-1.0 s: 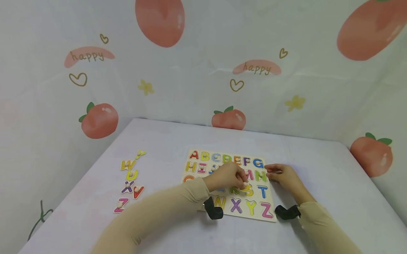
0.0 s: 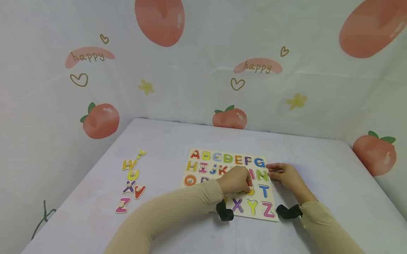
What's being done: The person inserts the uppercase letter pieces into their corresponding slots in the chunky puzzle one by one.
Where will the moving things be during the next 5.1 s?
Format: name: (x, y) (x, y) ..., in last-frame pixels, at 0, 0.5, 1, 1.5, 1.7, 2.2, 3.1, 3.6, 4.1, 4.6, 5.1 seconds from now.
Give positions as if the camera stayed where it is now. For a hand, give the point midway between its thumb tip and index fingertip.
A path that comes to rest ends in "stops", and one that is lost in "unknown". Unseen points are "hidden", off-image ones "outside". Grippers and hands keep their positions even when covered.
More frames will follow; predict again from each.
blue letter T piece: (146, 213) (146, 213) (146, 213) (146, 213) (146, 213) (147, 213) (184, 184) (236, 167) (264, 186) (265, 192) (265, 192)
left hand: (249, 192) (246, 182) (196, 161) (150, 176) (143, 187) (143, 216) (181, 188) (236, 169) (263, 187) (265, 194) (265, 194)

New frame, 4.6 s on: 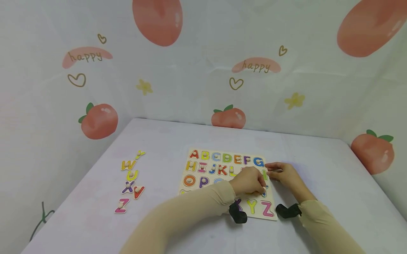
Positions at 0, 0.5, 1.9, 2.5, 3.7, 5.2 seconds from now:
yellow letter U piece: (132, 175) (132, 175) (132, 175) (133, 176) (172, 180) (185, 197)
left hand: (264, 194) (264, 193) (132, 155) (128, 176) (169, 182) (182, 195)

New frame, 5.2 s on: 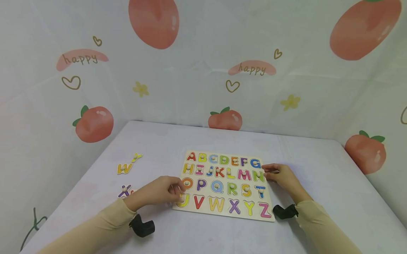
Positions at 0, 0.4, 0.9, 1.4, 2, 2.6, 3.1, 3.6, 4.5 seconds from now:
red letter V piece: (135, 196) (135, 196) (135, 196) (135, 196) (135, 195) (137, 193) (173, 186) (198, 199) (199, 202)
left hand: (179, 197) (158, 167) (125, 161) (127, 187) (133, 197) (135, 194) (171, 186) (194, 198) (195, 203)

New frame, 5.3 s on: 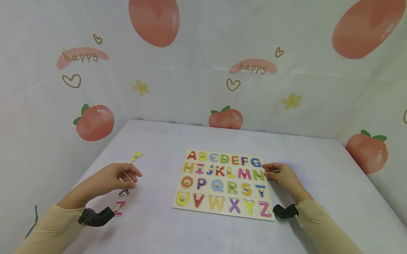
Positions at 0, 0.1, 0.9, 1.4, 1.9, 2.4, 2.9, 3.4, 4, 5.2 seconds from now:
yellow-orange letter W piece: (125, 167) (125, 167) (125, 167) (126, 167) (127, 167) (145, 160) (195, 181) (217, 201) stops
left hand: (135, 183) (128, 187) (120, 181) (120, 167) (121, 169) (141, 163) (191, 183) (214, 204) (213, 208) (135, 151)

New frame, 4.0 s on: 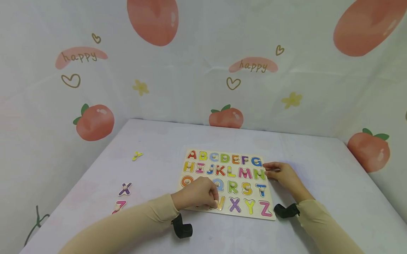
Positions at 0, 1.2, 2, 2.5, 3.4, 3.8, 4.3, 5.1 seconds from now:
purple letter X piece: (125, 189) (125, 189) (125, 189) (127, 189) (219, 195) (234, 202) (235, 205) (235, 206)
left hand: (214, 207) (135, 151) (121, 188) (124, 192) (218, 197) (231, 202) (234, 206) (233, 207)

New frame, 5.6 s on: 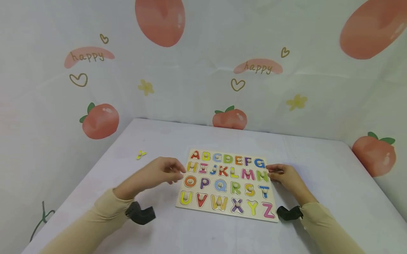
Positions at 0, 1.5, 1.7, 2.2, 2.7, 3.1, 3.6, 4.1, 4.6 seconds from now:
yellow letter Y piece: (141, 155) (142, 154) (142, 154) (191, 162) (236, 196) (253, 206) stops
left hand: (181, 178) (137, 155) (138, 156) (187, 163) (234, 200) (250, 208) (252, 212) (254, 208) (199, 189)

